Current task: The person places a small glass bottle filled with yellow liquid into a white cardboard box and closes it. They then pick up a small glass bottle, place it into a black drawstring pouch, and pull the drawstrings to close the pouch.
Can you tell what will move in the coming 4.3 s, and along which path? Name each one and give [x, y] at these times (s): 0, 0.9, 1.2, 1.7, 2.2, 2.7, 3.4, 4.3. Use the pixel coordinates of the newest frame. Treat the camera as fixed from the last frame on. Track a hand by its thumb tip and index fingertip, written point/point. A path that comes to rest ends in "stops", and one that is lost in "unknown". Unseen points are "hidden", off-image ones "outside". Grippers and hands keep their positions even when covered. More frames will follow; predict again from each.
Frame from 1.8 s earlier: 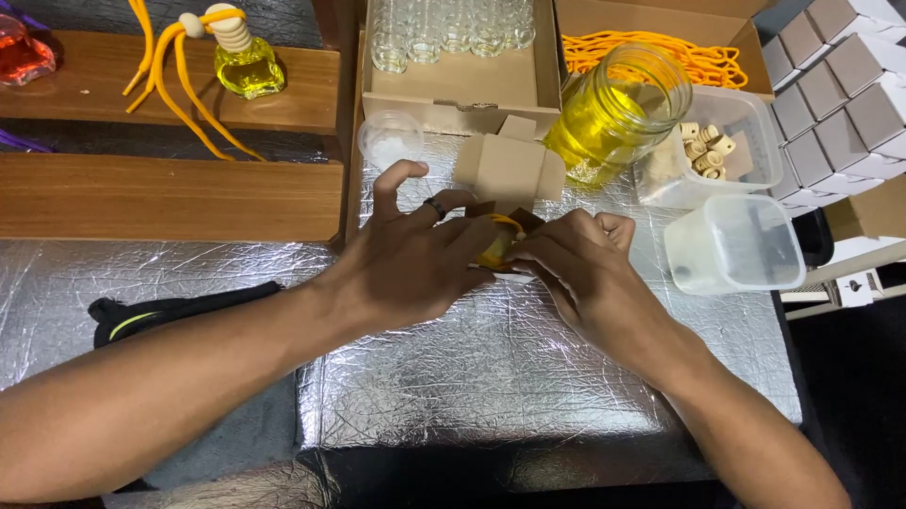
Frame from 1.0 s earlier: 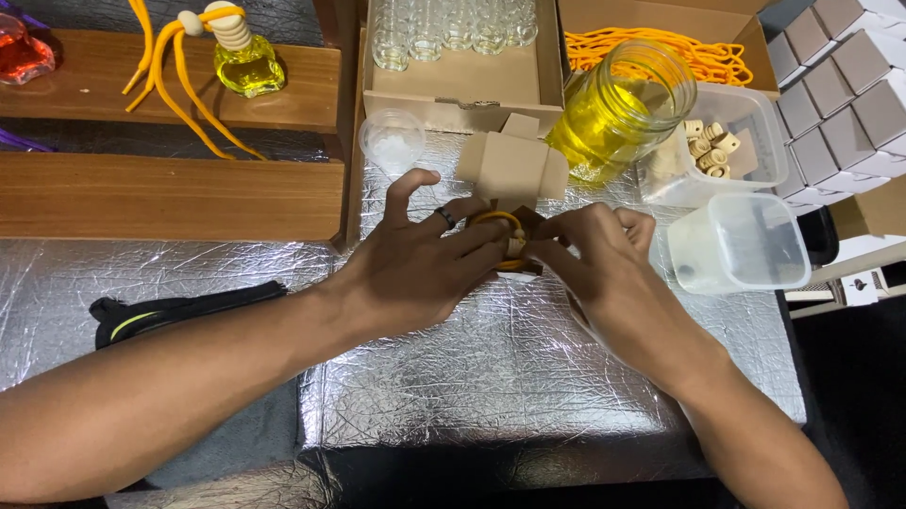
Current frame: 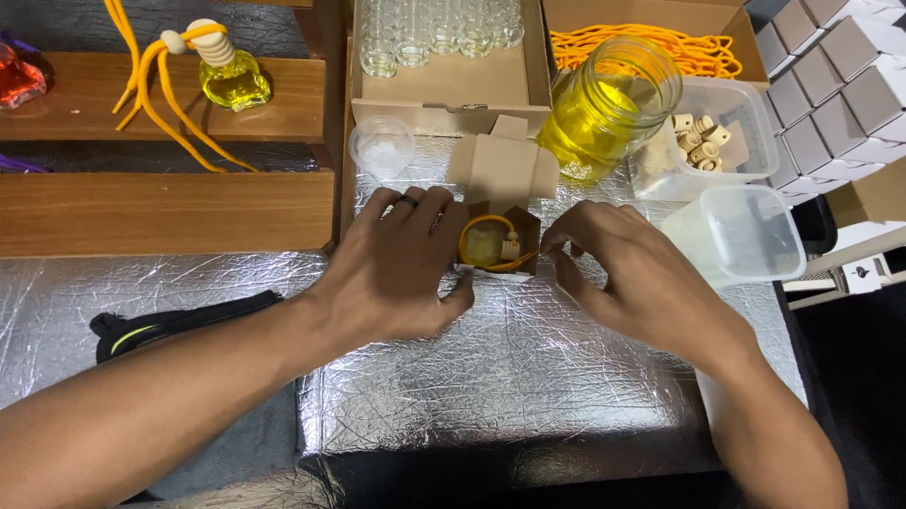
small white cardboard box: [500, 236] [501, 235] [501, 236] [501, 236] [503, 238] [504, 234] [522, 225] [508, 225]
small glass bottle of yellow liquid with orange cord: [490, 246] [496, 242] [498, 243] [493, 246] [493, 246] [498, 239] [514, 229] [498, 231]
left hand: [471, 276]/[454, 219] [482, 283]/[505, 239] [475, 260]/[512, 248] [451, 278]/[477, 207] [455, 290]/[464, 208] [480, 266]/[477, 199] [481, 278]/[491, 183] [457, 205]/[488, 192]
right hand: [560, 265]/[545, 248] [536, 269]/[523, 248] [531, 273]/[523, 252] [545, 278]/[539, 201] [542, 275]/[522, 216] [532, 290]/[519, 207] [560, 293]/[547, 184] [567, 218]/[535, 198]

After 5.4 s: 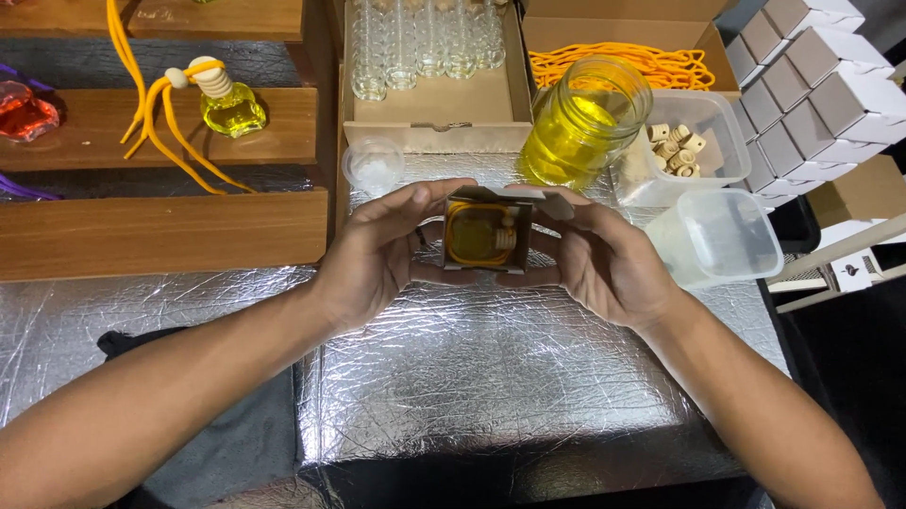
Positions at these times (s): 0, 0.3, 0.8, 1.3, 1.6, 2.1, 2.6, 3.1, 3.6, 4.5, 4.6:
left hand: [427, 192]/[474, 179] [439, 207]/[475, 188] [449, 217]/[474, 200] [441, 211]/[477, 192] [435, 205]/[473, 192] [474, 262]/[470, 170] [466, 254]/[469, 181] [468, 261]/[473, 188] [448, 239]/[472, 182] [445, 226]/[457, 165] [446, 227]/[457, 166]
right hand: [571, 213]/[510, 184] [561, 218]/[511, 191] [541, 240]/[506, 204] [536, 231]/[507, 195] [534, 228]/[502, 200] [544, 211]/[501, 198] [549, 196]/[511, 183] [546, 207]/[515, 195] [541, 215]/[511, 194] [510, 253]/[502, 203] [505, 257]/[498, 206]

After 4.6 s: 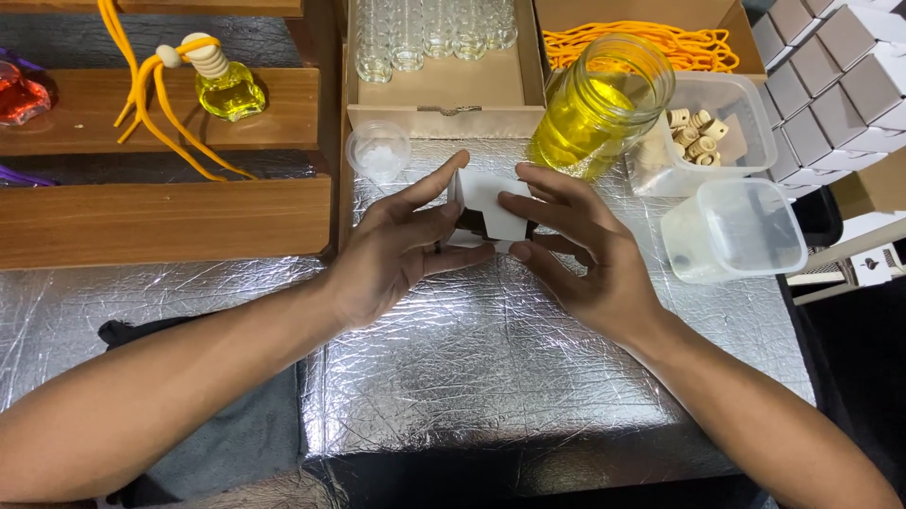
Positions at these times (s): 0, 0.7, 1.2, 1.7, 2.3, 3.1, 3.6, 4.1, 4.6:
left hand: [454, 218]/[467, 154] [456, 222]/[467, 153] [455, 225]/[466, 156] [454, 224]/[466, 156] [451, 221]/[466, 160] [454, 219]/[467, 163] [453, 221]/[467, 162] [458, 233]/[465, 171] [457, 227]/[482, 190]
right hand: [516, 250]/[510, 197] [518, 245]/[504, 199] [520, 242]/[504, 198] [523, 238]/[506, 197] [522, 240]/[507, 201] [521, 240]/[507, 197] [519, 236]/[506, 195] [516, 248]/[503, 214] [503, 271]/[495, 221]

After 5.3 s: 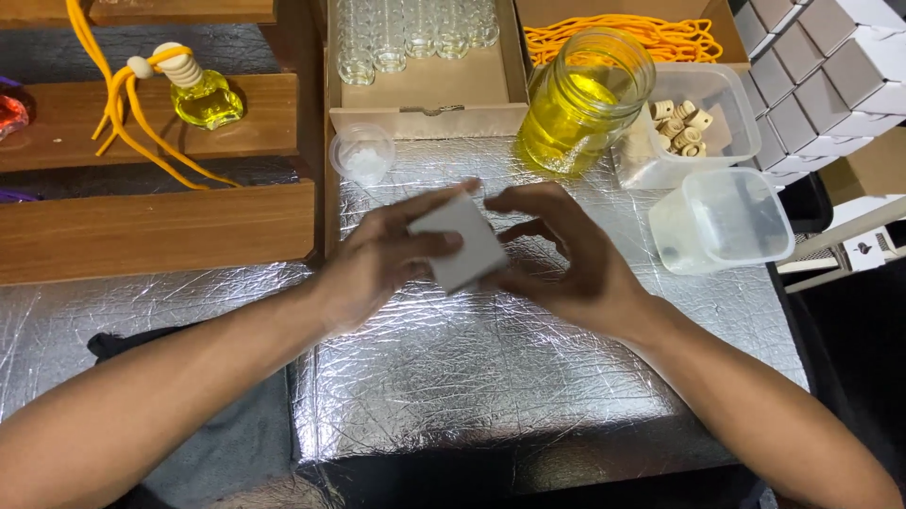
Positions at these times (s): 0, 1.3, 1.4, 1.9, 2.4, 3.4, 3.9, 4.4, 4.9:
small white cardboard box: [459, 242] [493, 266] [493, 264] [496, 266] [487, 251] [468, 211] [481, 215] [482, 219] [473, 231]
left hand: [452, 251]/[476, 186] [478, 269]/[487, 251] [479, 267]/[491, 247] [481, 277]/[490, 213] [466, 253]/[480, 187] [454, 225]/[416, 126] [460, 233]/[456, 167] [454, 223]/[459, 201] [451, 218]/[461, 196]
right hand: [493, 290]/[497, 204] [468, 325]/[484, 221] [469, 322]/[486, 222] [465, 312]/[483, 218] [471, 308]/[502, 207] [481, 285]/[508, 174] [494, 268]/[511, 157] [505, 259]/[504, 176] [496, 267]/[492, 190]

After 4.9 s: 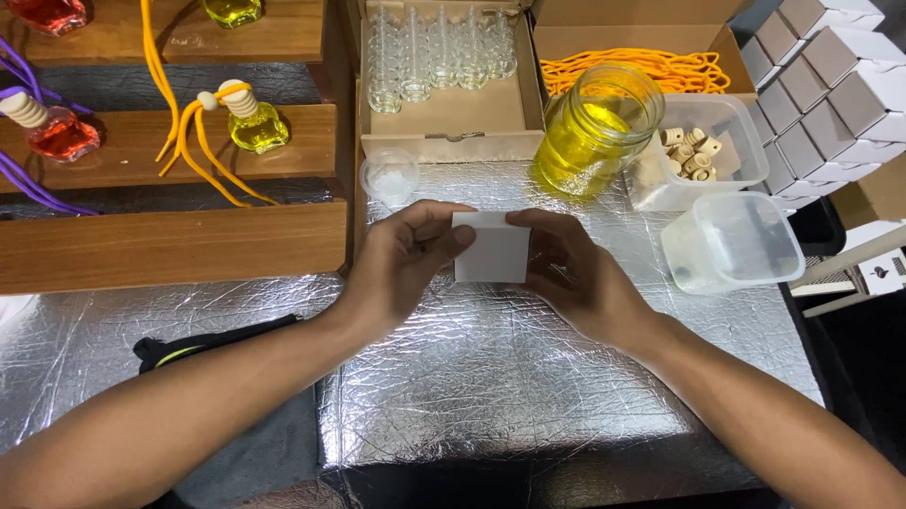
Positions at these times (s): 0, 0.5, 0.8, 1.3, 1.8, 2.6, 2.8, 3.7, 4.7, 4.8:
small white cardboard box: [491, 247] [502, 247] [505, 248] [504, 246] [510, 242] [510, 245] [510, 242] [544, 227] outside outside
left hand: [472, 234]/[481, 214] [476, 252]/[480, 218] [485, 252]/[488, 230] [489, 257]/[493, 234] [491, 267]/[482, 207] [493, 281]/[472, 243] [490, 278]/[461, 218] [479, 256]/[471, 232] [522, 316]/[543, 299] [519, 316]/[543, 300]
right hand: [512, 282]/[510, 209] [510, 292]/[515, 204] [511, 286]/[520, 199] [500, 295]/[517, 205] [510, 281]/[521, 200] [524, 271]/[507, 237] [532, 262]/[513, 226] [546, 283]/[578, 222] outside outside

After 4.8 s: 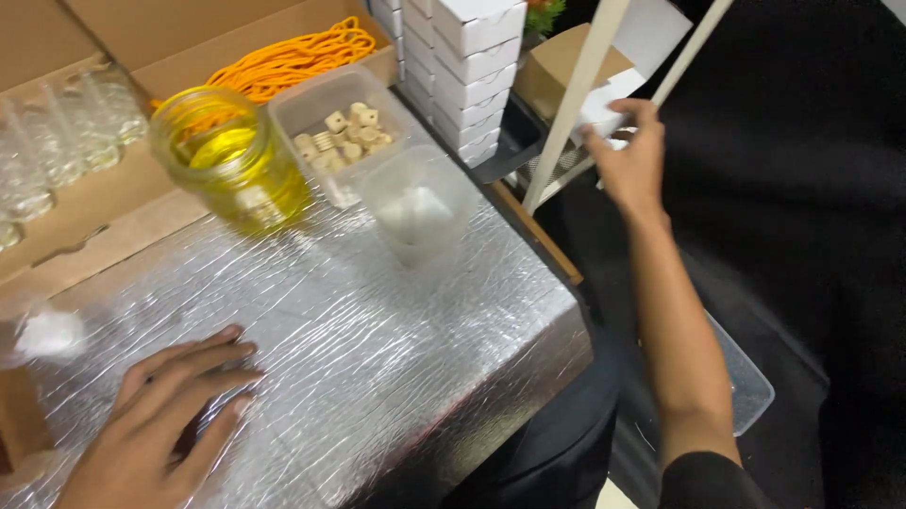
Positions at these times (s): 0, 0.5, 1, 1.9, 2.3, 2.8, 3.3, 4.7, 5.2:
small white cardboard box: [606, 116] [570, 123] hidden hidden hidden hidden hidden hidden hidden
nearly empty clear plastic container: [416, 206] [416, 206] [416, 206] [416, 206] [416, 206] [416, 206] [426, 201] [379, 200] [379, 207]
left hand: [238, 414]/[261, 380] [239, 390]/[272, 384] [236, 385]/[254, 365] [242, 376]/[267, 384] [224, 407]/[254, 394] [246, 443]/[256, 374] [247, 412]/[265, 354] [218, 437]/[247, 418] outside
right hand: [589, 130]/[610, 109] [565, 149]/[565, 110] [543, 157]/[548, 120] [543, 117]/[538, 96] [605, 132]/[594, 128] [375, 294]/[438, 167] [387, 264]/[473, 173] [287, 82]/[325, 120] [379, 268]/[447, 138]

